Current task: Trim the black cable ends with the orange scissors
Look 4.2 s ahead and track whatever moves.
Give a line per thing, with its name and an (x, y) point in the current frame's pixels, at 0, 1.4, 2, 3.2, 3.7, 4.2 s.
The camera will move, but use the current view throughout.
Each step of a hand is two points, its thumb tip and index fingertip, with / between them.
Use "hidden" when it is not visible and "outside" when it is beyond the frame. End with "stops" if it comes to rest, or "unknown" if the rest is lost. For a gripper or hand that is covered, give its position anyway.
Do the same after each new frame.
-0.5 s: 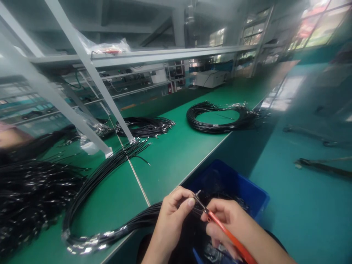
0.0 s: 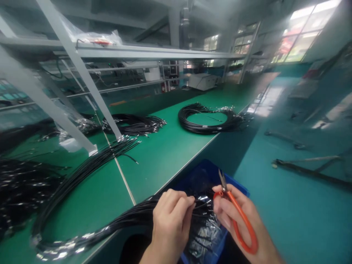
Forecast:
orange-handled scissors: (235, 207) (259, 203) (228, 212) (213, 214) (211, 227) (211, 225)
black cable bundle with white labels: (69, 247) (78, 241) (69, 249) (55, 257) (52, 261) (52, 259)
left hand: (191, 205)/(196, 203) (195, 197)/(198, 199) (191, 208)/(196, 211) (189, 205)/(185, 211) (183, 204)/(181, 207) (184, 205)/(180, 209)
right hand: (218, 197)/(216, 189) (242, 191)/(240, 185) (209, 201)/(210, 192) (196, 202)/(200, 189) (202, 242)/(193, 239) (199, 227)/(190, 227)

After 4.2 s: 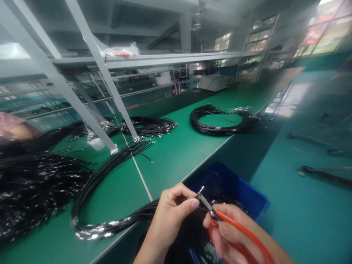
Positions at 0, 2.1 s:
orange-handled scissors: (228, 223) (269, 222)
left hand: (201, 200)/(197, 205) (125, 235)/(129, 213)
right hand: (216, 223)/(207, 223) (258, 214)/(247, 206)

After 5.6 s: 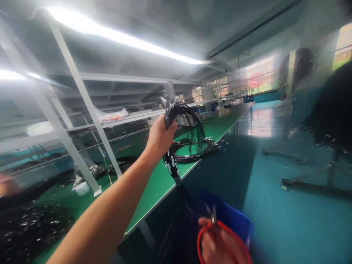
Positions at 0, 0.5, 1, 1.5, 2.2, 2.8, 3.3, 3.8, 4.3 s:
orange-handled scissors: (219, 232) (231, 228) (226, 231) (192, 235) (177, 234) (166, 254) (165, 257) stops
black cable bundle with white labels: (168, 150) (156, 144) (129, 172) (106, 196) (84, 214) (79, 262) outside stops
left hand: (176, 125)/(173, 125) (158, 111)/(155, 113) unknown
right hand: (215, 222)/(204, 222) (226, 224)/(214, 209) (219, 243)/(207, 208) (190, 250)/(183, 209) (176, 239)/(172, 209) (167, 261)/(156, 235) outside/(155, 238) outside/(157, 239) outside/(157, 243)

